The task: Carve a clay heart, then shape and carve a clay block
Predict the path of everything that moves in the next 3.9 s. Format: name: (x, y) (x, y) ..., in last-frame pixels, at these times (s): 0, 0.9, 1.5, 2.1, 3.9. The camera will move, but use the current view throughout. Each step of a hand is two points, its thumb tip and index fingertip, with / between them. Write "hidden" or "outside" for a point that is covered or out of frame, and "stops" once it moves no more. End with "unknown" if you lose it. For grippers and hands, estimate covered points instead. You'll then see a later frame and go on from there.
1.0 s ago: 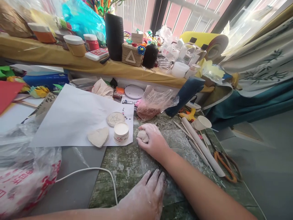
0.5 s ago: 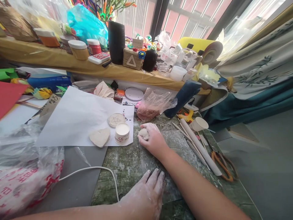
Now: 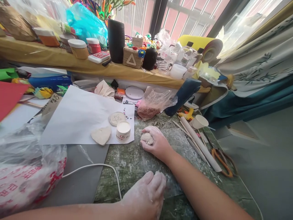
lump of pale clay: (147, 138) (157, 166) (167, 194) (183, 167) (201, 151)
clear plastic sheet: (169, 161) (172, 160) (172, 155) (162, 140) (161, 147)
left hand: (165, 204)/(163, 188) (141, 160)/(149, 147) (139, 159)/(149, 147) (158, 181)/(167, 170) (160, 190)/(164, 182)
right hand: (143, 142)/(142, 134) (152, 172)/(150, 154) (162, 199)/(160, 177) (177, 171)/(181, 158) (208, 143)/(200, 141)

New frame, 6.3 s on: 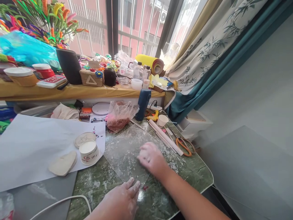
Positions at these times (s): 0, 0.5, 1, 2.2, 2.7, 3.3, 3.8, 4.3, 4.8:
lump of pale clay: (145, 157) (131, 167) (150, 149) (125, 146) (142, 130) (132, 164) (118, 169) (124, 172) (131, 200)
clear plastic sheet: (130, 154) (134, 152) hidden (131, 161) (135, 163) (138, 161) (136, 162) (141, 169) (141, 169)
right hand: (139, 158)/(139, 150) (125, 172)/(125, 162) (145, 150)/(146, 143) (123, 146)/(124, 138) (137, 132)/(139, 126) (129, 174)/(122, 166) (112, 178)/(106, 170) (112, 184)/(113, 165) outside/(121, 195)

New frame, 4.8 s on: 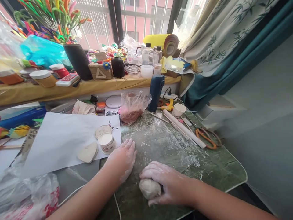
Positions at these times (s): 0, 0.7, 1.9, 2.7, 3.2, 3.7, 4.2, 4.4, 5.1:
lump of pale clay: (150, 188) (150, 184) (183, 156) (162, 160) (237, 112) (155, 153) (152, 148) (153, 148) (211, 116)
left hand: (134, 153)/(136, 145) (129, 158)/(135, 146) (157, 151)/(154, 140) (177, 163)/(168, 153) (137, 133)/(142, 137) (140, 135)/(144, 139) stops
right hand: (150, 214)/(140, 182) (147, 206)/(140, 174) (191, 144)/(179, 147) (158, 142)/(155, 155) (182, 149)/(174, 138) (151, 158)/(147, 146) (158, 157)/(155, 138) (158, 143)/(156, 132) (200, 129)/(207, 107)

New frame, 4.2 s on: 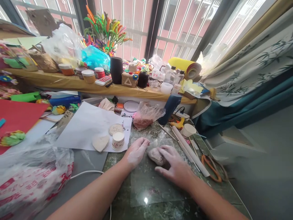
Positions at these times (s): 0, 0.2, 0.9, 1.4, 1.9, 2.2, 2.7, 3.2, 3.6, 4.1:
lump of pale clay: (156, 156) (155, 156) (217, 141) (160, 159) (197, 147) (155, 158) (173, 145) (180, 148) (143, 179) (155, 160)
left hand: (147, 141)/(149, 146) (148, 141)/(149, 146) (148, 143)/(149, 146) (149, 143)/(150, 147) (148, 144)/(150, 147) (149, 145)/(150, 147) (149, 145)/(150, 147) (149, 145)/(150, 147) (149, 146)/(150, 147) (156, 158)/(156, 151)
right hand: (160, 165)/(160, 147) (161, 153)/(162, 143) (205, 149)/(215, 133) (156, 163)/(159, 148) (183, 158)/(185, 139) (158, 159)/(161, 145) (177, 137)/(169, 138) (177, 161)/(181, 145) (142, 187)/(144, 157) (153, 170)/(159, 152)

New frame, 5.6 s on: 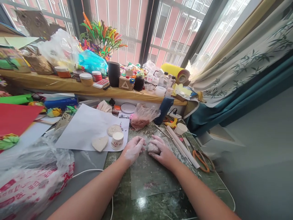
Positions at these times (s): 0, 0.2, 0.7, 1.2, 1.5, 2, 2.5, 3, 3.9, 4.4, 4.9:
lump of pale clay: (153, 147) (163, 136) (156, 152) (184, 132) (154, 152) (152, 148) (203, 124) (155, 149) (158, 149) (154, 150) (197, 129)
left hand: (145, 139)/(144, 144) (145, 139)/(145, 144) (146, 139)/(145, 144) (146, 140)/(145, 145) (148, 146)/(147, 145) (150, 157)/(151, 146) (147, 147)/(147, 144) (147, 151)/(149, 147) (147, 151)/(149, 147) (156, 160)/(154, 146) (148, 143)/(146, 137)
right hand: (150, 154)/(149, 142) (159, 140)/(160, 130) (155, 161)/(158, 144) (169, 143)/(177, 128) (154, 161)/(160, 144) (151, 159)/(155, 141) (195, 132)/(205, 117) (152, 156)/(155, 145) (157, 158)/(163, 142) (162, 146)/(151, 147) (184, 138)/(196, 126)

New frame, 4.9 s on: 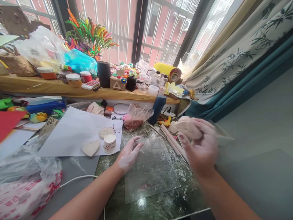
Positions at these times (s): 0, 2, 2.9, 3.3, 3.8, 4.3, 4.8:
lump of pale clay: (188, 128) hidden (180, 122) (152, 146) (172, 128) (148, 145) (145, 146)
left hand: (141, 144)/(140, 139) (141, 142)/(139, 141) (140, 143)/(139, 141) (141, 143)/(140, 141) (141, 144)/(140, 142) (143, 147)/(142, 143) (141, 156)/(143, 140)

